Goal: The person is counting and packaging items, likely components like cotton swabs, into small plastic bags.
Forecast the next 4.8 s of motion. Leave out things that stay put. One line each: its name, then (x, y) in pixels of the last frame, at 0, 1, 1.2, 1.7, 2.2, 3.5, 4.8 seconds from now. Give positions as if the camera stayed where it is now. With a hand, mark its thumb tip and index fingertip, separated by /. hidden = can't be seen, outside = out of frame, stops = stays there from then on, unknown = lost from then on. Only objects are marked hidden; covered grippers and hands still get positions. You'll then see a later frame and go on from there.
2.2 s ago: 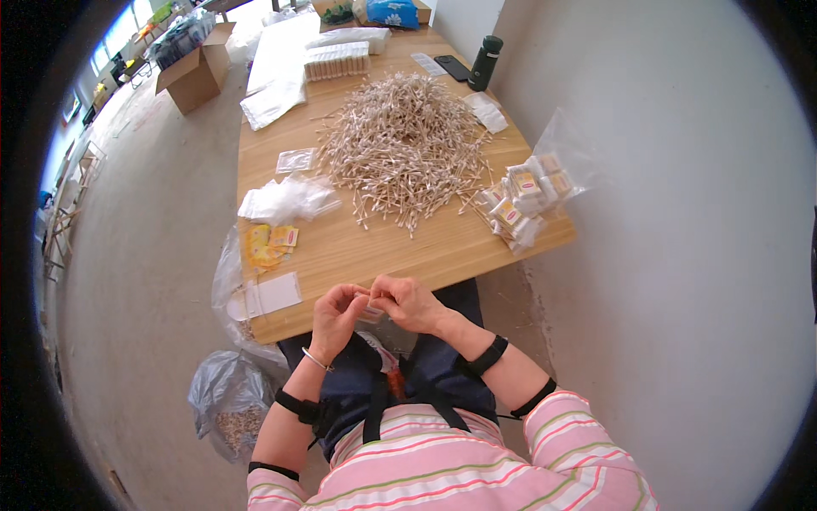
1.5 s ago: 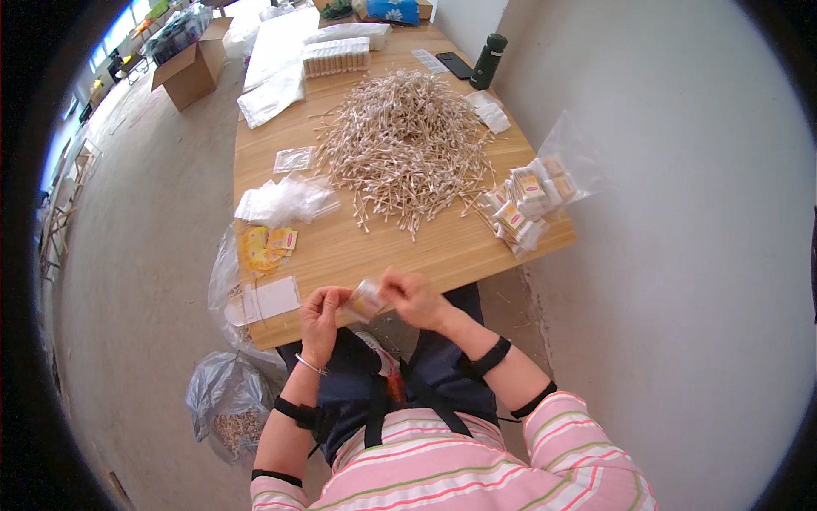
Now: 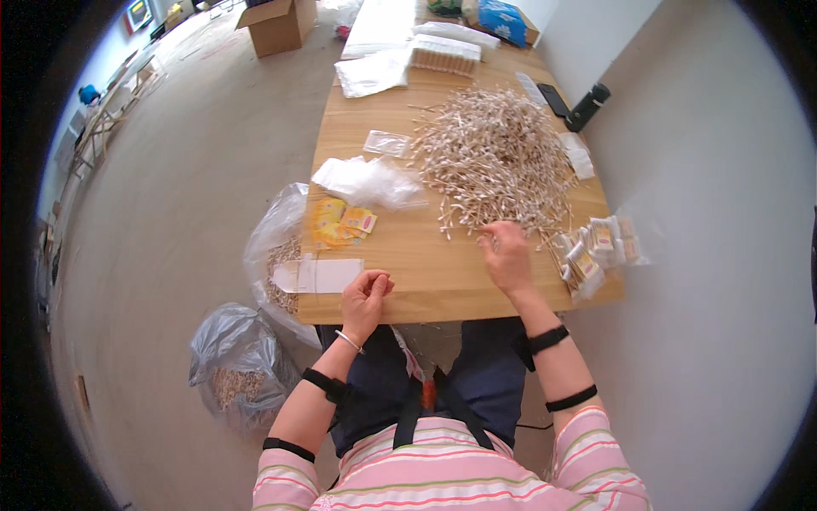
small clear plastic bag: hidden (419, 243) (425, 249) (404, 288) (377, 234) (295, 237) (272, 273)
left hand: (383, 276)/(387, 275) (388, 278)/(385, 271) (394, 278)/(384, 263) (396, 276)/(392, 269) (371, 255)/(373, 257) (318, 264)/(309, 262) (291, 280)/(299, 284)
right hand: (482, 241)/(486, 227) (425, 257)/(423, 255) (432, 263)/(428, 258) (416, 288)/(408, 279) (417, 261)/(418, 253) (331, 255)/(337, 249) (298, 259)/(296, 255)

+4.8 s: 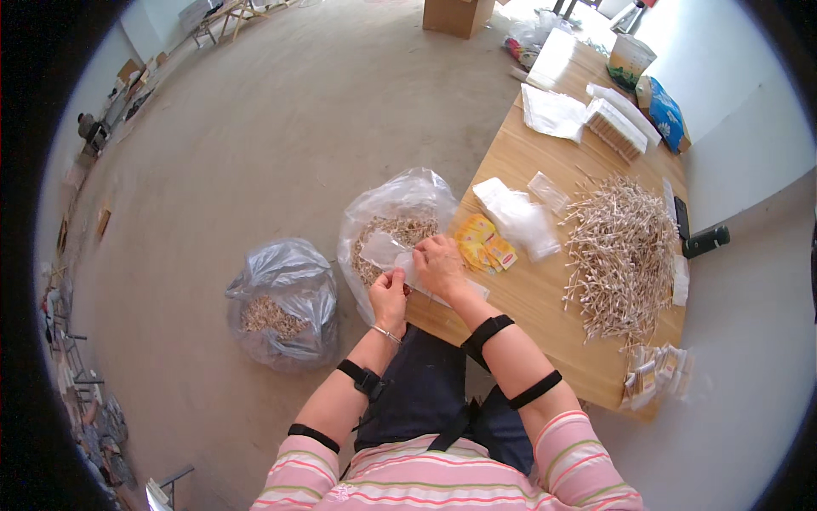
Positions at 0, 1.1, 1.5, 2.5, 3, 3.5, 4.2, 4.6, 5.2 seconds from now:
small clear plastic bag: (387, 252) (387, 258) (399, 265) (412, 267) stops
bunch of cotton swabs: hidden hidden hidden (552, 302) (546, 302) (536, 305) (532, 307) (533, 316) (532, 326)
left hand: (400, 267)/(405, 274) (400, 270)/(400, 282) (395, 276)/(384, 276) (539, 303)/(548, 280) (539, 304)/(544, 277) (517, 308)/(521, 303) (515, 309)/(520, 306) (525, 319)/(533, 311) (523, 327)/(532, 322)
right hand: (419, 253)/(418, 247) (411, 247)/(412, 248) (422, 259)/(422, 247) (563, 307)/(570, 290) (550, 314)/(563, 305) (557, 317)/(568, 304) (561, 316)/(560, 313) (544, 314)/(543, 312) (564, 300)/(571, 298)

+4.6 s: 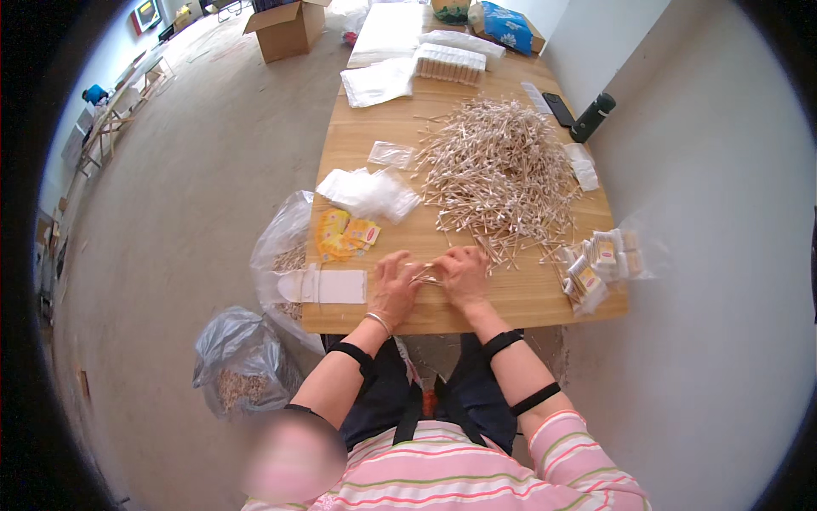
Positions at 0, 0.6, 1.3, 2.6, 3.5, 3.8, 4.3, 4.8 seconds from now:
bunch of cotton swabs: (428, 273) (431, 283) (431, 281) (428, 280) (426, 279) (407, 276) stops
left hand: (419, 279)/(422, 269) (422, 288)/(428, 280) (425, 292)/(425, 271) (422, 293)/(421, 272) (431, 292)/(412, 255) (391, 276)/(382, 253) (370, 267)/(371, 250) (371, 260)/(375, 244)
right hand: (440, 266)/(439, 264) (454, 243)/(461, 238) (458, 271)/(460, 256) (463, 267)/(461, 252) (448, 280)/(454, 257) (403, 300)/(418, 259) (421, 283)/(434, 252) (429, 265)/(438, 240)

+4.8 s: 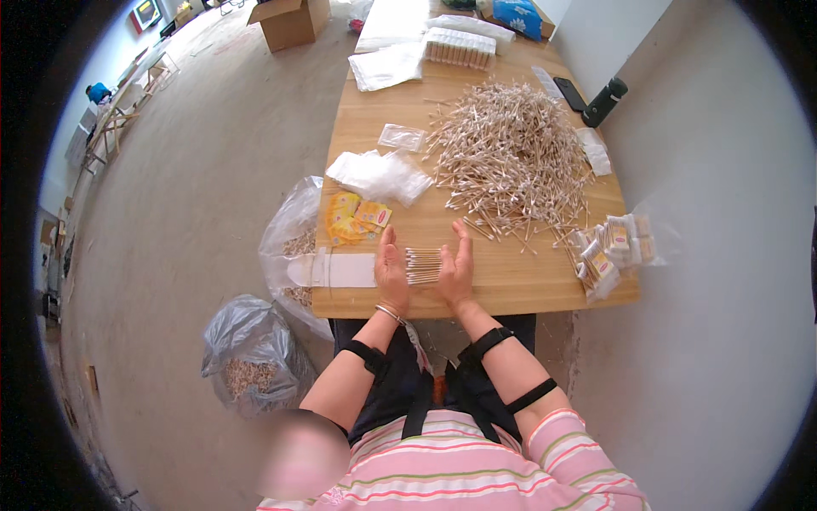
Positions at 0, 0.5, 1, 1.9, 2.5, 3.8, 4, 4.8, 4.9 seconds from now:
left hand: (385, 243)/(390, 227) (385, 245)/(393, 229) (393, 246)/(400, 230) (412, 279)/(408, 255) (425, 316)/(418, 282) (427, 302)/(416, 268) (426, 296)/(413, 264) (425, 287)/(413, 257) (424, 287)/(413, 256)
right hand: (445, 248)/(453, 223) (444, 251)/(446, 230) (438, 251)/(433, 236) (412, 300)/(435, 250) (410, 299)/(434, 250) (420, 298)/(435, 250) (422, 300)/(434, 250) (420, 293)/(434, 250) (419, 293)/(434, 250)

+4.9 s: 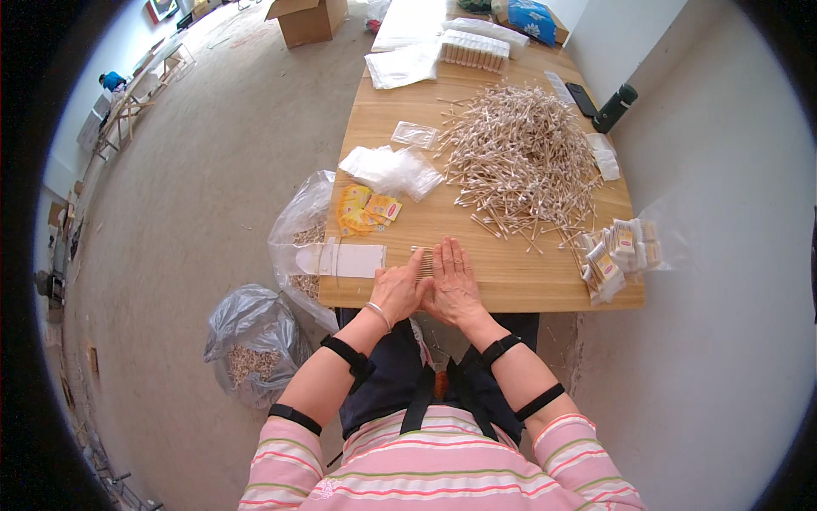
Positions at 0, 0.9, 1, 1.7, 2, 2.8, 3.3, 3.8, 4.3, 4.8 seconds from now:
small clear plastic bag: (310, 259) (310, 259) (310, 259) (310, 259) (310, 259) (309, 262) (312, 264) (331, 261) stops
bunch of cotton swabs: (426, 263) (424, 269) (420, 269) (353, 258) (346, 259) (315, 260) (313, 263) (331, 261) stops
yellow paper label: (384, 207) (384, 207) (384, 207) (384, 207) (384, 207) (384, 207) (384, 207) (390, 209) (387, 210) (331, 257)
left hand: (429, 281)/(419, 251) (409, 251)/(404, 235) (407, 256)/(405, 239) (334, 242)/(347, 233) (337, 249)/(336, 229) (314, 276)/(308, 239) (312, 246)/(317, 251) stops
right hand: (424, 287)/(441, 246) (410, 293)/(439, 246) (409, 292)/(437, 248) (350, 283)/(367, 248) (345, 286)/(361, 248) (318, 284)/(336, 242) (312, 285)/(325, 241) (394, 217)/(407, 202) (397, 213)/(404, 205) (342, 252)/(346, 250)

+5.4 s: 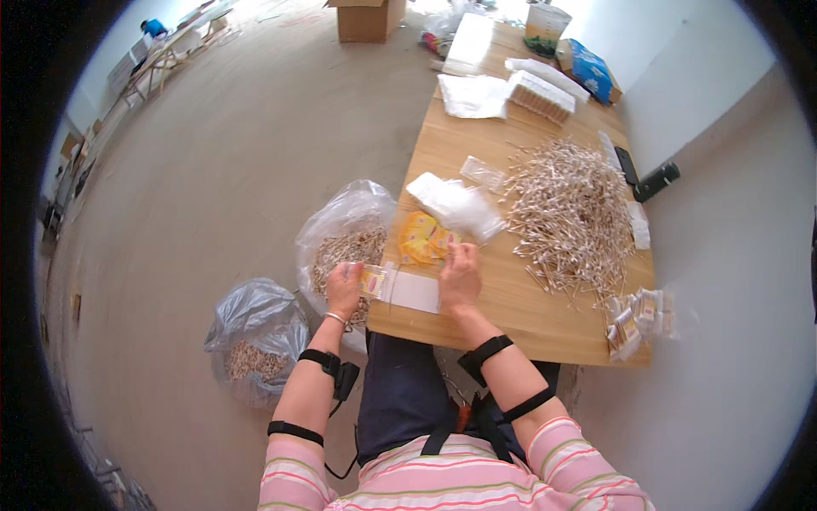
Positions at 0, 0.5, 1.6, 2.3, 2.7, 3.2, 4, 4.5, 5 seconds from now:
small clear plastic bag: (370, 281) (348, 273) stops
single cotton swab: (454, 245) (477, 275) (501, 307) hidden hidden hidden hidden hidden hidden
bunch of cotton swabs: hidden hidden (535, 275) (504, 281) (513, 290) (508, 291) (494, 297) (498, 297) (504, 296)
left hand: (362, 263)/(359, 269) (405, 276)/(398, 252) (487, 308)/(488, 305) (491, 309)/(492, 306) (495, 304)/(506, 287) (491, 301)/(493, 296) (492, 309)/(493, 278) (494, 301)/(495, 281) (490, 296)/(492, 290)
right hand: (448, 256)/(449, 247) (484, 282)/(485, 279) (536, 284)/(549, 271) (504, 297)/(508, 287) (522, 292)/(523, 282) (522, 290)/(527, 279) (507, 299)/(500, 290) (506, 298)/(502, 293) (520, 303)/(521, 296)

